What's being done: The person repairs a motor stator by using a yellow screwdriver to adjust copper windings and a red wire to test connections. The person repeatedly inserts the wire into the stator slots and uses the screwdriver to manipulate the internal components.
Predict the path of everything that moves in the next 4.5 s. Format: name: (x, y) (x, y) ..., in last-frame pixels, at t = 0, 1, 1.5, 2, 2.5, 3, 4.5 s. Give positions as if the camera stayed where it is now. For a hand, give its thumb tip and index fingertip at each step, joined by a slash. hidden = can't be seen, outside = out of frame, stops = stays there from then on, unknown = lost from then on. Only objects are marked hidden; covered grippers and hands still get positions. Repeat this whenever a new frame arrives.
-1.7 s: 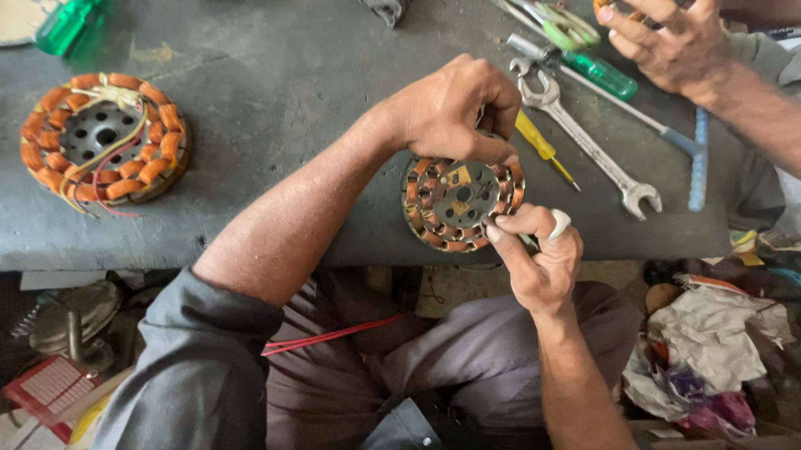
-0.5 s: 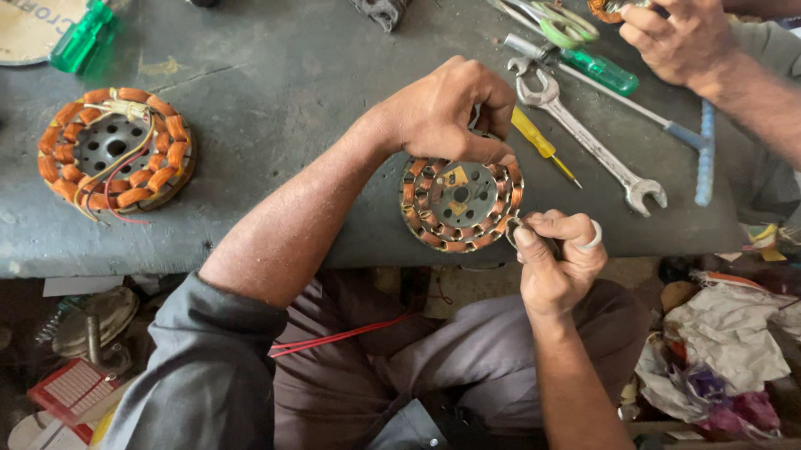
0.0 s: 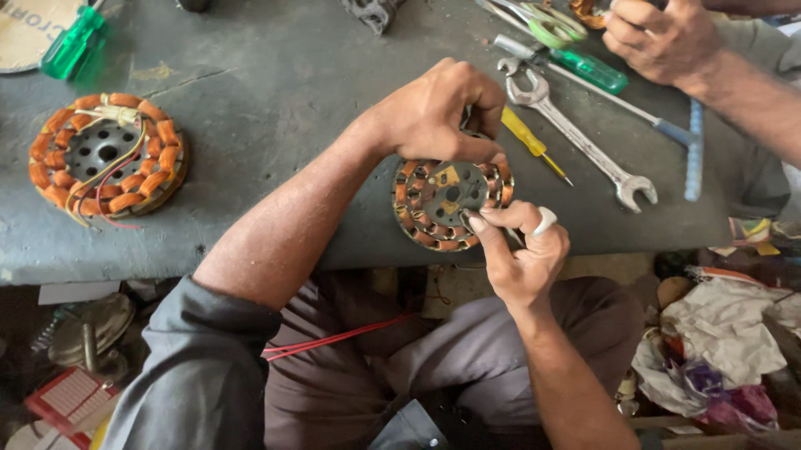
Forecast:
red test wire leads: (335, 336) (335, 336) (335, 336) (286, 356) (250, 415) (420, 354) (554, 219)
small folded piece of sandpaper: (471, 220) (578, 161) hidden hidden hidden (592, 173) (592, 173)
left hand: (493, 155)/(476, 135) (485, 158)/(470, 141) (258, 351)/(238, 336) (234, 344)/(254, 354) (268, 444)/(281, 424) (410, 433)/(414, 385) (375, 248)/(385, 228)
right hand: (477, 215)/(489, 216) (580, 183)/(586, 172) unknown

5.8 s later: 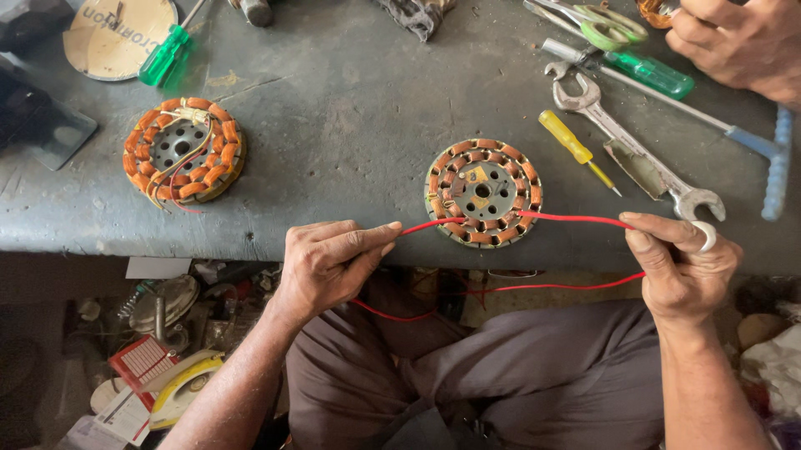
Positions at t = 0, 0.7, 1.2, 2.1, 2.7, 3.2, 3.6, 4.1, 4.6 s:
red test wire leads: (578, 219) (586, 211) (386, 325) (305, 397) (365, 334) stops
yellow screwdriver: (577, 150) (577, 150) (577, 150) (577, 150) (551, 137) (665, 141) (671, 176) (615, 222) (606, 251)
left hand: (389, 243)/(394, 223) (385, 242)/(390, 223) (397, 370)/(422, 336) (178, 346)/(182, 346) (211, 248)/(167, 232) outside/(457, 3) (476, 62)/(465, 52) (485, 138)/(465, 126) (502, 148)/(494, 120)
right hand: (630, 229)/(635, 223) (635, 229)/(635, 218) (437, 380)/(448, 358) (320, 436)/(319, 431) (549, 157)/(568, 139) (620, 146)/(626, 140) (615, 166)/(636, 161) (585, 210)/(587, 196) (560, 240)/(566, 223)

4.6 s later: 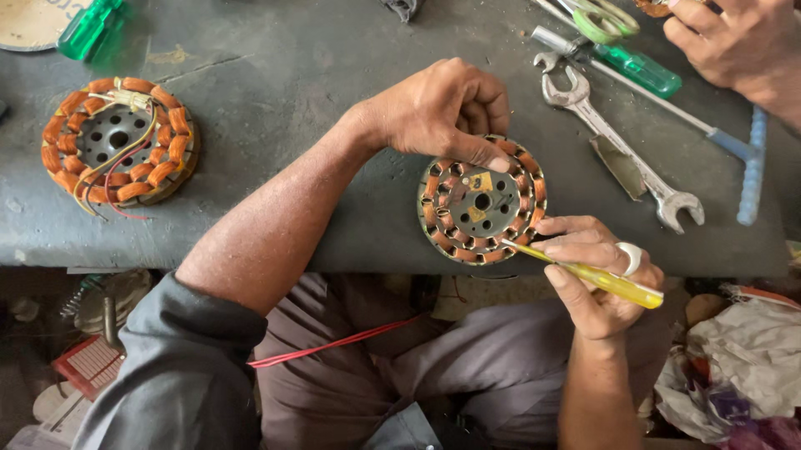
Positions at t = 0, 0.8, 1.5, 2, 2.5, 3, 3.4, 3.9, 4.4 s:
yellow screwdriver: (591, 274) (583, 269) (600, 238) (578, 254) (571, 256) (580, 262) (575, 264) (574, 270) (570, 277)
left hand: (499, 169)/(489, 135) (497, 171)/(490, 137) (502, 164)/(488, 141) (488, 249)/(490, 212) (502, 272)/(494, 240) (502, 277)/(497, 239) (502, 277)/(491, 217) (501, 279)/(494, 235) (502, 276)/(498, 232)
right hand: (552, 265)/(559, 250) (541, 258)/(548, 247) (569, 239)/(622, 203) (551, 256)/(574, 242) (542, 259)/(565, 245) (541, 263)/(568, 253) (541, 269)/(566, 254) (536, 267)/(562, 258) (531, 277)/(560, 267)

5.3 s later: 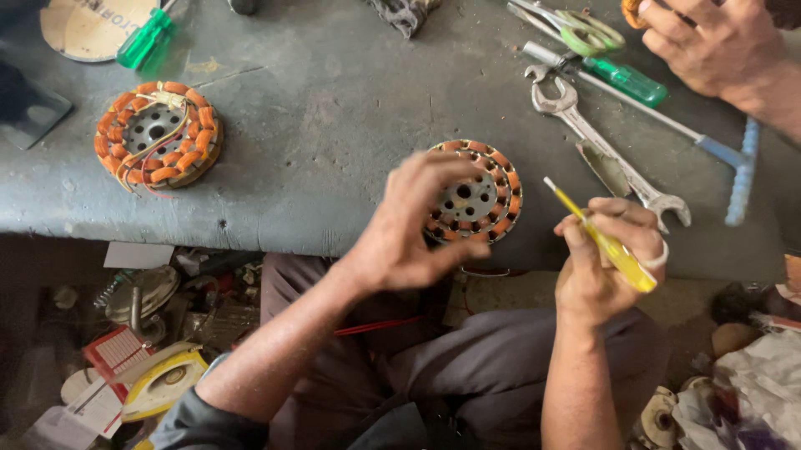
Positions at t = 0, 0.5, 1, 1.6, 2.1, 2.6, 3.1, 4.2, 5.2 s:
red test wire leads: (369, 328) (369, 328) (369, 328) (253, 350) (267, 382) (404, 349) (581, 226) (557, 221) (554, 219)
yellow screwdriver: (603, 238) (565, 167) (554, 179) stops
left hand: (475, 241)/(469, 173) (449, 69)/(445, 59) (357, 147)/(348, 132) (300, 356)/(299, 331) (286, 390)/(317, 372) (403, 391)/(410, 363) (302, 229)/(301, 198) (331, 217)/(335, 199) (334, 219)/(338, 202)
right hand: (569, 224)/(598, 220) (556, 180)/(561, 171) (498, 234)/(499, 222) (295, 334)/(295, 329) (397, 378)/(391, 357) (437, 361)/(426, 344) (609, 230)/(616, 218) (603, 238)/(608, 223) (594, 232)/(596, 225)

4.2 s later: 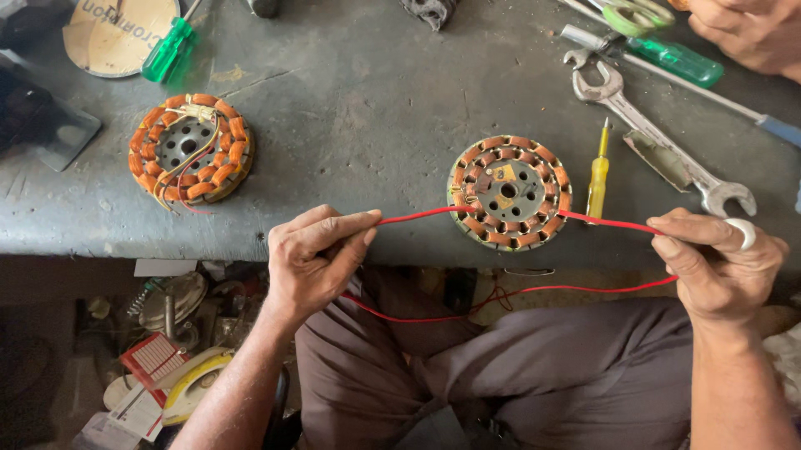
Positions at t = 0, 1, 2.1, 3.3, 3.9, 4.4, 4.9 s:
red test wire leads: (611, 224) (605, 221) (580, 310) (339, 393) (391, 357) stops
small folded piece of sandpaper: (658, 160) (658, 160) (658, 160) (658, 160) (658, 160) (714, 155) (717, 189)
left hand: (368, 231)/(372, 213) (371, 233)/(375, 215) (389, 293)/(400, 247) (205, 385)/(210, 365) (179, 362)/(173, 359) (533, 137)/(523, 122) (545, 136)/(512, 127)
right hand: (662, 239)/(668, 223) (651, 233)/(654, 226) (698, 236)/(705, 225) outside (672, 183)/(677, 174) (706, 156)/(707, 147) (724, 151)/(737, 149)

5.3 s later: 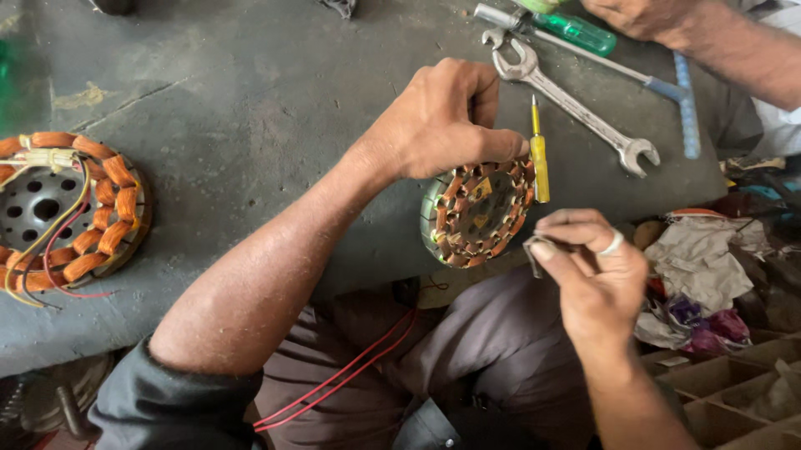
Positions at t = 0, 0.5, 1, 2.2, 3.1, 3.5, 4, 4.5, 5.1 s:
copper-wound motor stator with yellow label: (478, 206) (476, 211) (475, 212) (473, 212) (471, 213) (471, 214) (471, 212) (464, 201) (453, 209)
small folded piece of sandpaper: (533, 254) (514, 228) (549, 239) (514, 241) (541, 223) (553, 215) (531, 194) (600, 142) (575, 125)
left hand: (512, 147)/(465, 129) (509, 153)/(464, 137) (506, 151)/(461, 138) (503, 148)/(458, 138) (502, 151)/(455, 138) (502, 150)/(457, 139) (505, 151)/(460, 139) (504, 145)/(459, 134) (486, 149)/(479, 127)
right hand: (540, 246)/(550, 233) (510, 225)/(528, 203) (543, 231)/(571, 194) (520, 234)/(518, 236) (553, 224)/(563, 237) (542, 241)/(548, 226) (507, 227)/(535, 207) (581, 174)/(634, 154) (563, 202)/(533, 183)

